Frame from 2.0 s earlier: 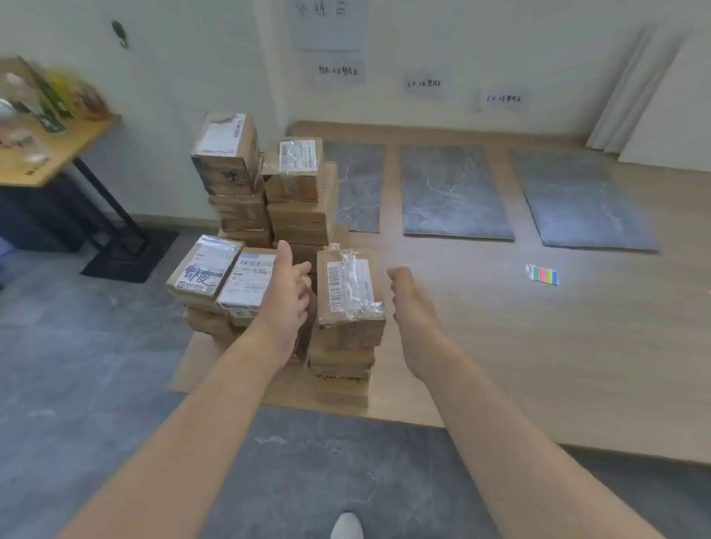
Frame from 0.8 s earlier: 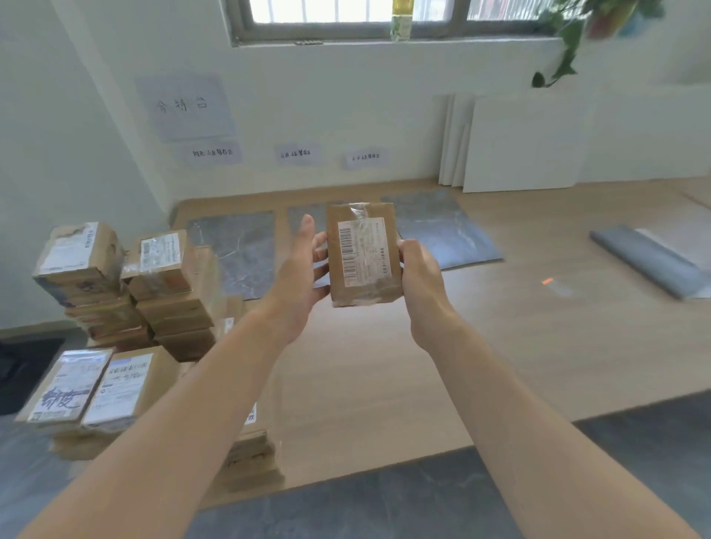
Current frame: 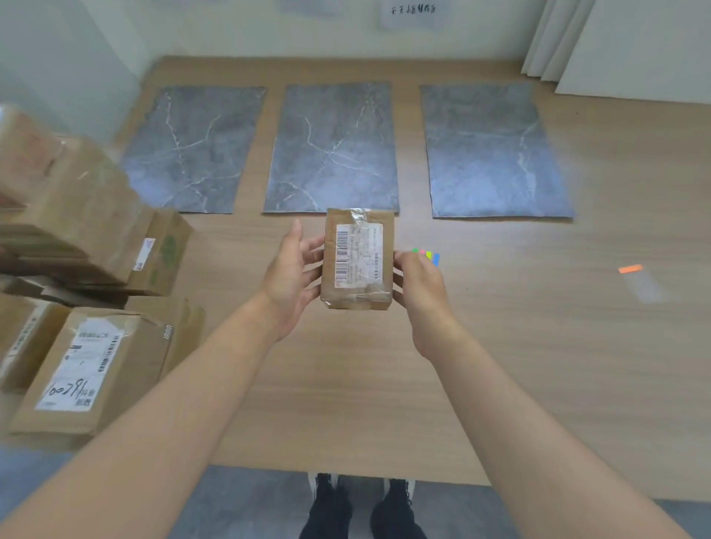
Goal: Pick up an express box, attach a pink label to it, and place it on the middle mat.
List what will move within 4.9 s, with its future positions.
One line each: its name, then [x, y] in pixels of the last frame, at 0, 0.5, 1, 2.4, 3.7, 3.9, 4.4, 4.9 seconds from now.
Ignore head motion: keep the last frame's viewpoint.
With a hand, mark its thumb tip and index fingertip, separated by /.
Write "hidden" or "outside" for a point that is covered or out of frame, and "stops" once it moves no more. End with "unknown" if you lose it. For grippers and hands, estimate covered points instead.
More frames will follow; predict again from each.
small cardboard box with shiny tape over its label: [359, 258] [359, 291] [362, 285] stops
pink sticky label: hidden hidden hidden [422, 259] [425, 259] [389, 288] [367, 349] [368, 341]
left hand: [298, 220]/[335, 237] [317, 263]/[339, 273] [322, 240]/[340, 247] [425, 226]/[423, 242] [423, 252]/[424, 261] [390, 292]/[392, 293] [368, 346]/[366, 348] [368, 336]/[368, 340]
right hand: [397, 259]/[382, 269] [390, 295]/[381, 296] [421, 287]/[413, 282] [426, 261]/[425, 263] [439, 259]/[436, 258] [406, 295]/[406, 286] [395, 335]/[371, 311] [373, 327]/[373, 311]

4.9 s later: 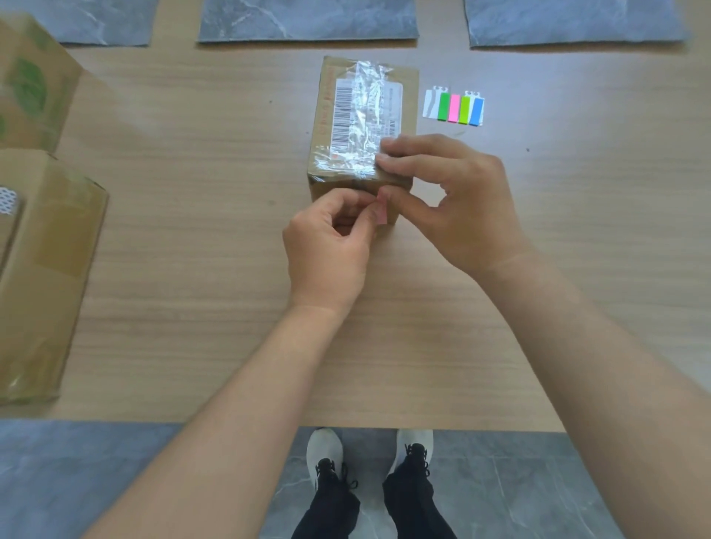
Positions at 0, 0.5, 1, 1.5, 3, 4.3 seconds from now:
small cardboard box with shiny tape over its label: [362, 131] [362, 131] [385, 44] outside outside outside
pink sticky label: [381, 211] [396, 167] [419, 100] outside outside hidden
left hand: [381, 202]/[381, 209] [281, 164]/[312, 148] outside unknown
right hand: [389, 183]/[389, 155] [390, 187]/[403, 145] [474, 24]/[428, 24] unknown

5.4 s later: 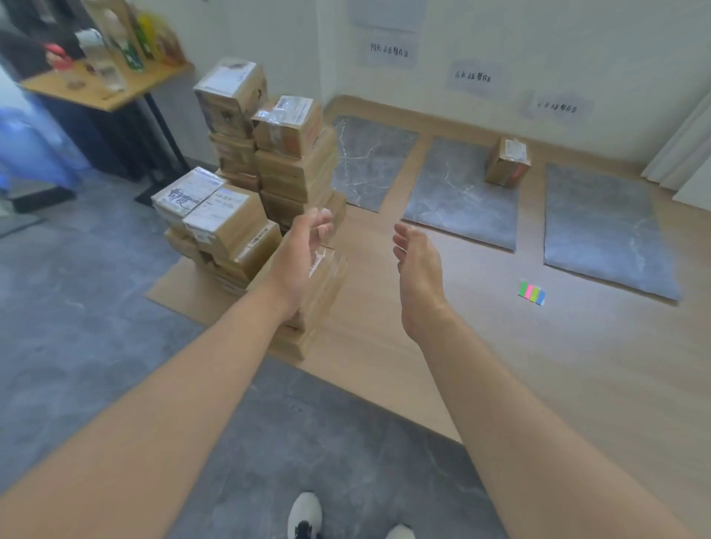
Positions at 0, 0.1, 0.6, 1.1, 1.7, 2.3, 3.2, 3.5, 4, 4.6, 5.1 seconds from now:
cardboard box with handwritten 100291: [313, 283] [313, 283] [313, 283] [333, 259] [463, 267] [480, 298] stops
left hand: [317, 212]/[341, 217] [286, 224]/[311, 228] [237, 261]/[258, 264] [277, 236]/[300, 246] [440, 246]/[459, 258] [471, 279]/[478, 288] [520, 248]/[526, 258] [552, 263]/[550, 275] [541, 265]/[531, 280] [540, 267]/[528, 283] [533, 270]/[532, 287]
right hand: [406, 234]/[393, 227] [379, 244]/[367, 238] [318, 288]/[299, 287] [352, 266]/[331, 263] [504, 280]/[482, 273] [530, 308]/[507, 301] [565, 305]/[562, 297] [554, 308]/[548, 296] [523, 300]/[526, 294] [526, 293]/[526, 291] [531, 291]/[526, 292]

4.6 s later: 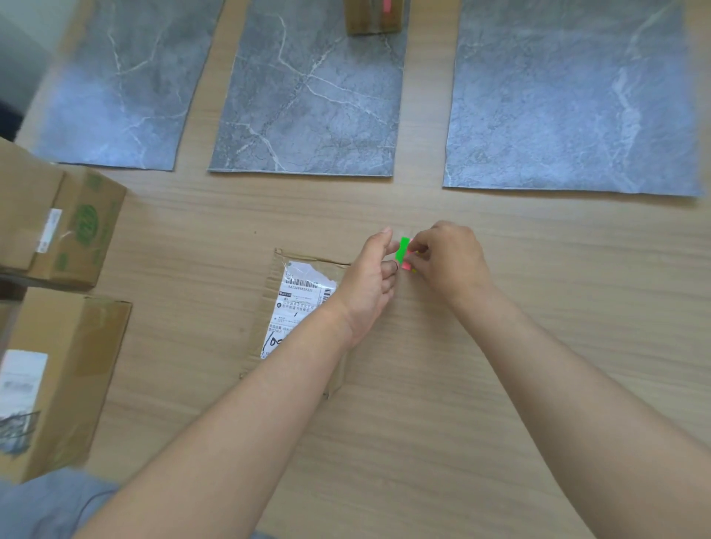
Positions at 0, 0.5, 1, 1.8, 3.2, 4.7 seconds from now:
cardboard box with handwritten 100291: [298, 317] [298, 317] [298, 317] [298, 317] [298, 317] [246, 173]
pink sticky label: [408, 259] [410, 255] [444, 207] [325, 322] [316, 383] [241, 262]
left hand: [393, 230]/[401, 244] [385, 236]/[406, 253] [388, 223]/[405, 253] [318, 337]/[314, 341] [264, 399]/[271, 403] [66, 190]/[158, 191]
right hand: [407, 256]/[410, 251] [413, 253]/[410, 253] [460, 207]/[455, 210] [344, 344]/[334, 328] [318, 391]/[323, 403] [253, 229]/[212, 220]

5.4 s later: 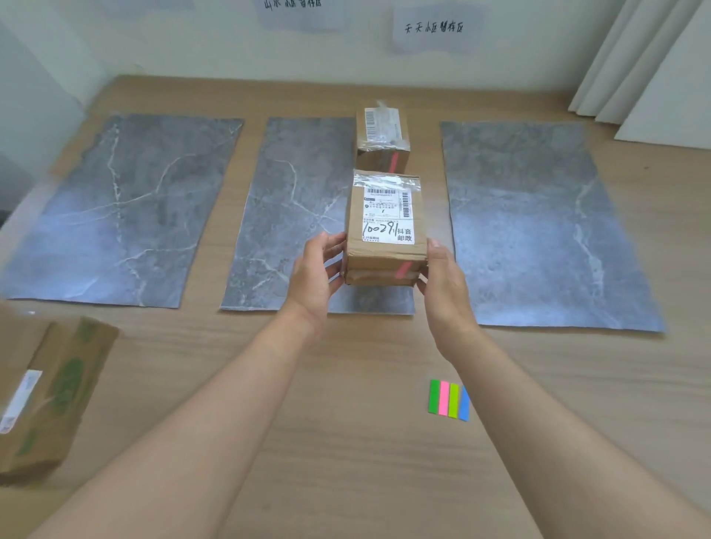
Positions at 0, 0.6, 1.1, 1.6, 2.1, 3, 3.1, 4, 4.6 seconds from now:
left hand: [324, 236]/[351, 234] [322, 231]/[340, 228] [280, 246]/[313, 225] outside outside outside outside outside outside
right hand: [433, 243]/[408, 240] [430, 239]/[416, 234] [422, 240]/[392, 231] outside outside outside outside outside outside

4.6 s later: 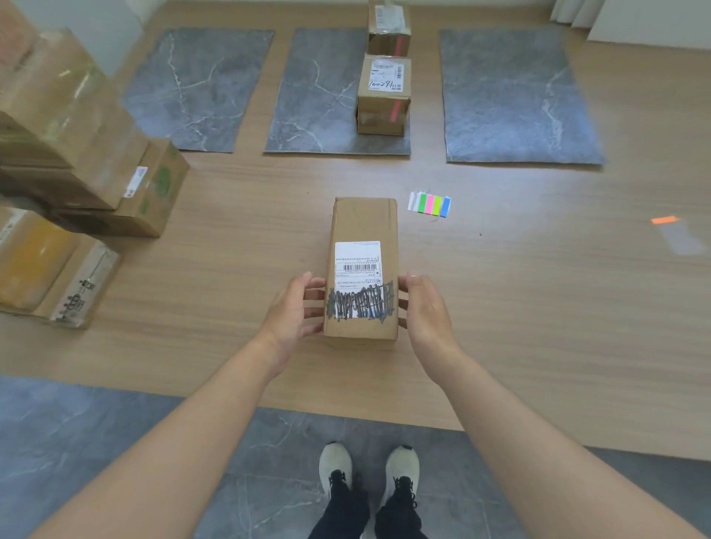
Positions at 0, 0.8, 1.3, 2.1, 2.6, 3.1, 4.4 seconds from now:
pink sticky label: hidden hidden [431, 202] [431, 198] [431, 201] [448, 155] [360, 341]
left hand: [307, 274]/[329, 284] [389, 170]/[406, 182] [429, 156]/[434, 170] [431, 152]/[435, 167] [434, 152]/[434, 173] [442, 154]/[443, 173] [360, 343]/[354, 346]
right hand: [410, 271]/[392, 288] [452, 224]/[450, 218] [427, 208]/[432, 199] [431, 203]/[431, 203] [436, 193]/[431, 196] [461, 155]/[458, 156] [413, 318]/[386, 299]

